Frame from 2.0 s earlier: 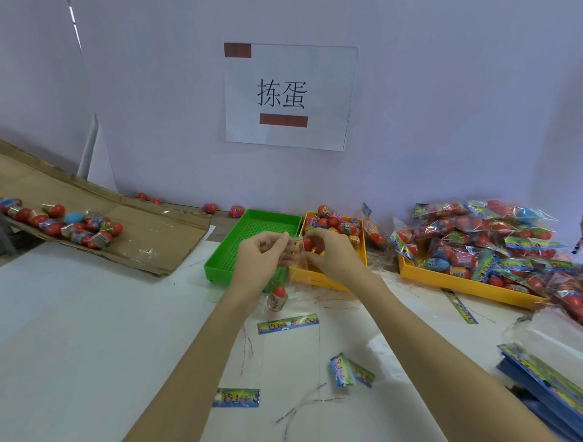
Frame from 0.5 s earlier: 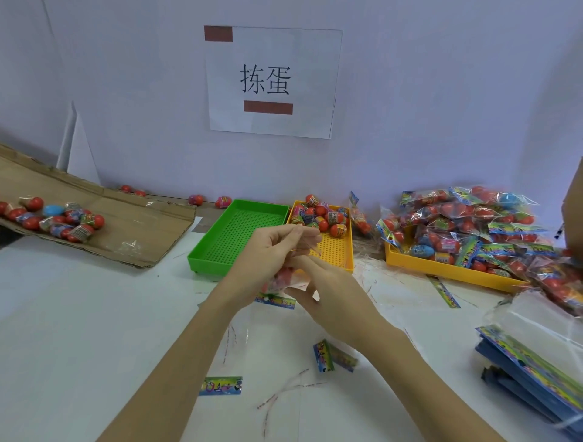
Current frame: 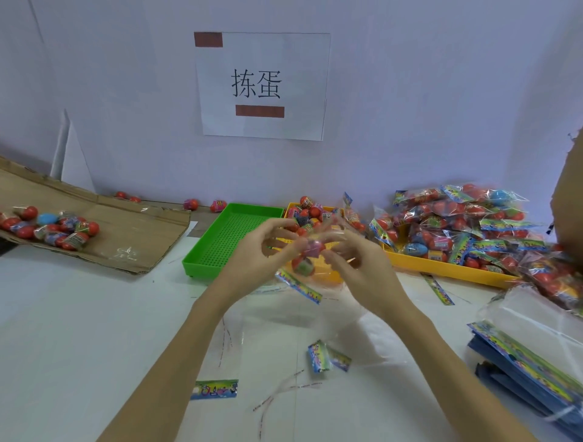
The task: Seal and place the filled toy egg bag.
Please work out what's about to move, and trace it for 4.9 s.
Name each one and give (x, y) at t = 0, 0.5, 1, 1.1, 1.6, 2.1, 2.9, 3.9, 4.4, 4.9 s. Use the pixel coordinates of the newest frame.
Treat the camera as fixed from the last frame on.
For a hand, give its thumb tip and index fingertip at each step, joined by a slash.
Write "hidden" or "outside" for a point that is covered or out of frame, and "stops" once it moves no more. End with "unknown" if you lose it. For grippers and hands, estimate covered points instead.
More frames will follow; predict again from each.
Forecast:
clear plastic bag with colorful header: (310, 262) (316, 265) (305, 245) (304, 239) (295, 265) (290, 270) (291, 274) (299, 283) (295, 283) (285, 273)
red toy egg with purple wrapper: (312, 248) (311, 256) (302, 262) (300, 263) (292, 269) (279, 275) (280, 283) (289, 291) (284, 287) (275, 282)
red toy egg with printed wrapper: hidden hidden hidden hidden hidden (303, 231) (339, 213) (294, 253) (288, 256) (284, 256)
left hand: (303, 239)/(298, 226) (315, 274)/(315, 256) (299, 246)/(302, 243) (300, 245)/(302, 239) (304, 238)/(302, 236) (299, 251)/(296, 249) (309, 253)/(295, 243) (311, 269)/(313, 248) (306, 253)/(304, 243) (293, 247)/(286, 238)
right hand: (324, 252)/(319, 242) (321, 248)/(311, 241) (350, 228)/(347, 218) (339, 233)/(342, 227) (303, 265)/(301, 256) (330, 241)/(312, 217) (330, 214)/(328, 199) (298, 248)/(292, 235) (310, 248)/(293, 236) (331, 232)/(322, 224)

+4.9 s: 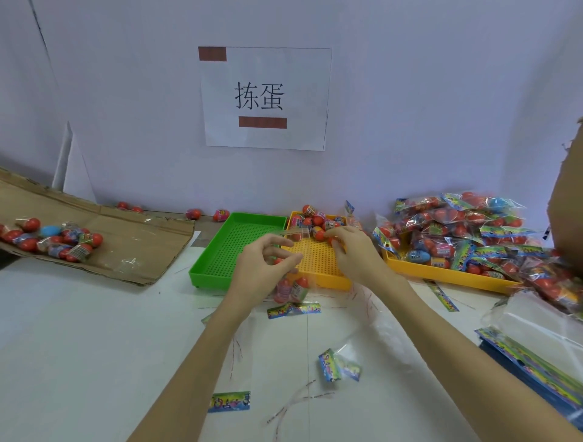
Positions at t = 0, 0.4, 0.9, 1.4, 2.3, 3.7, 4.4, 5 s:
clear plastic bag with colorful header: (292, 283) (296, 285) (300, 284) (313, 291) (315, 291) (324, 293) (322, 298) (321, 291)
red toy egg with purple wrapper: (282, 292) (286, 295) (291, 296) hidden hidden (314, 302) (307, 300) (308, 301)
red toy egg with printed wrapper: (291, 266) (287, 266) (292, 266) (306, 274) (306, 275) (323, 284) (319, 291) (314, 284)
red toy egg with orange wrapper: hidden (335, 230) (345, 235) (328, 251) (321, 265) (340, 260) (336, 279) (327, 268)
left hand: (300, 256)/(293, 247) (310, 265)/(301, 246) (316, 273)/(305, 236) (331, 278)/(323, 237) (332, 283)/(323, 235) (328, 266)/(330, 268) (322, 255)/(324, 256) (329, 282)/(316, 225)
right hand: (335, 240)/(326, 233) (329, 244)/(328, 226) (352, 238)/(349, 218) (338, 254)/(325, 244) (327, 268)/(318, 254) (350, 251)/(351, 249) (336, 258)/(337, 262) (337, 254)/(328, 252)

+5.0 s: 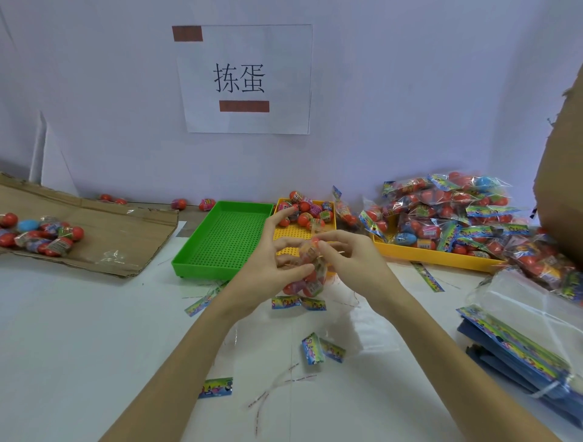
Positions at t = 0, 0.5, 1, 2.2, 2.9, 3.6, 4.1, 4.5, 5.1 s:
clear plastic bag with colorful header: (304, 276) (291, 270) (302, 261) (301, 261) (294, 275) (294, 277) (295, 277) (306, 288) (304, 289)
red toy egg with purple wrapper: (291, 286) (279, 280) (293, 277) (291, 275) (280, 286) (281, 289) (281, 290) (295, 297) (291, 300)
red toy egg with printed wrapper: (299, 269) (295, 264) (314, 255) (315, 258) (306, 269) (310, 273) (309, 272) (322, 280) (317, 280)
red toy egg with orange wrapper: (310, 252) (302, 252) (294, 252) (296, 251) (287, 266) (288, 267) (290, 268) (305, 275) (304, 278)
left hand: (312, 267)/(297, 209) (290, 244)/(287, 232) (299, 239)/(298, 231) (291, 236)/(291, 230) (286, 237)/(286, 239) (290, 237)/(291, 241) (289, 236)/(290, 243) (305, 239)/(309, 241) (305, 247)/(312, 245)
right hand: (320, 239)/(310, 236) (306, 246)/(316, 220) (302, 264)/(297, 262) (310, 242)/(303, 248) (323, 230)/(319, 229) (321, 235)/(324, 245) (340, 219)/(346, 216) (314, 238)/(313, 230) (321, 242)/(318, 241)

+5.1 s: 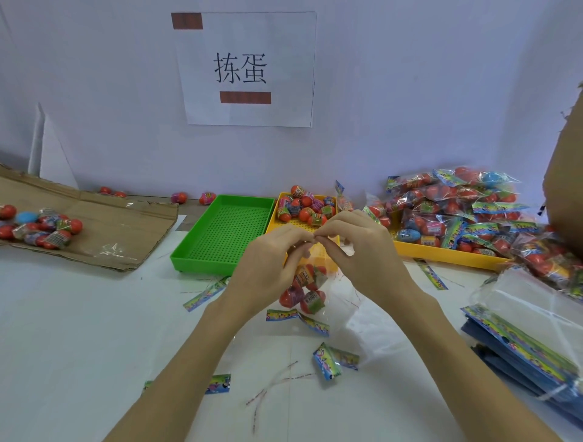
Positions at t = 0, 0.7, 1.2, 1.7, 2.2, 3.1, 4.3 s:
clear plastic bag with colorful header: (304, 285) (304, 274) (300, 267) (301, 266) (308, 268) (313, 272) (311, 267)
red toy egg with purple wrapper: (291, 296) (291, 284) (286, 279) (286, 278) (295, 282) (299, 284) (300, 278)
red toy egg with printed wrapper: (318, 276) (319, 263) (312, 256) (313, 255) (318, 258) (321, 263) (317, 253)
red toy egg with orange wrapper: (304, 274) (299, 265) (295, 260) (294, 260) (299, 260) (304, 264) (298, 257)
thin adhesive backing strip: (314, 238) (359, 223) (349, 252) hidden hidden hidden hidden
left hand: (306, 243)/(313, 240) (285, 232)/(293, 234) (278, 230)/(287, 230) (280, 229)/(289, 229) (287, 240)/(288, 233) (283, 250)/(287, 239) (288, 249)/(293, 225)
right hand: (323, 237)/(320, 237) (384, 216)/(390, 216) (343, 246)/(348, 248) (342, 231)/(329, 228) (332, 239)/(330, 241) (345, 248)/(335, 244) (327, 243)/(332, 228)

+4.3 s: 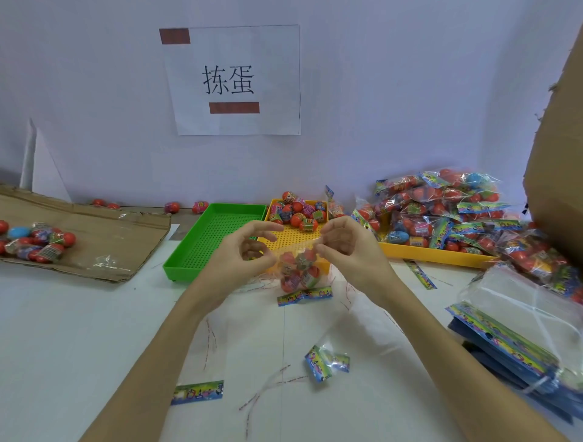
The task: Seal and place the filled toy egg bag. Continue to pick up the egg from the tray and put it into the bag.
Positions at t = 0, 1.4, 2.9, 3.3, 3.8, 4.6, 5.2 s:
clear plastic bag with colorful header: (302, 272) (303, 265) (298, 222) (295, 222) (320, 239) (440, 169) (460, 175)
clear plastic bag with folded colorful header: (337, 346) (337, 346) (337, 346) (337, 346) (337, 346) (337, 346) (329, 310)
red toy egg with purple wrapper: (291, 283) (315, 277) (308, 236) (307, 235) hidden hidden hidden
left hand: (278, 254)/(282, 231) (290, 238)/(283, 256) (289, 244)/(282, 227) (290, 252)/(278, 225) (287, 257)/(302, 216) (316, 265)/(316, 258) (339, 304)/(345, 309)
right hand: (316, 247)/(321, 232) (319, 236)/(317, 243) (327, 234)/(323, 237) (328, 236)/(323, 236) (316, 232)/(304, 242) (397, 190)/(397, 195) (354, 240)/(340, 240)

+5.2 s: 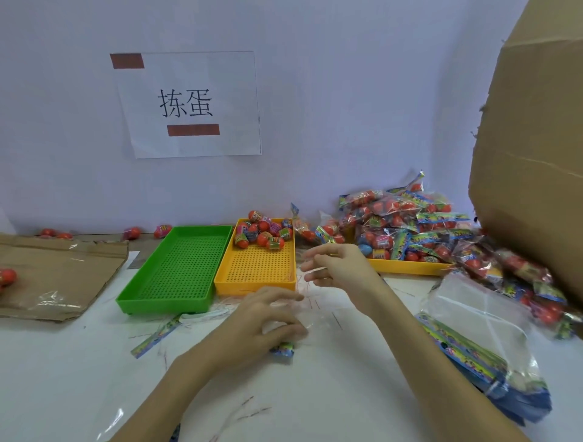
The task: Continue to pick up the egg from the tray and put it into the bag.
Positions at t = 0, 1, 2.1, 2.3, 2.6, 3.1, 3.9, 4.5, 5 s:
clear plastic bag with folded colorful header: (293, 332) (278, 254) (269, 282) (263, 298) (263, 296) (258, 303) (232, 302) (245, 278) (253, 282)
left hand: (302, 325)/(310, 329) (237, 250)/(265, 262) (266, 267)/(257, 261) (296, 300)/(281, 255) (273, 282)/(268, 277) (267, 274)/(265, 275) (259, 271)/(259, 282) (227, 248)/(259, 263) (257, 266)/(256, 267)
right hand: (317, 257)/(303, 258) (311, 242)/(306, 239) (301, 263)/(288, 268) (284, 280)/(274, 285) (289, 261)/(284, 267) (283, 246)/(287, 238) (251, 271)/(254, 264) (273, 257)/(282, 258) (289, 244)/(268, 256)

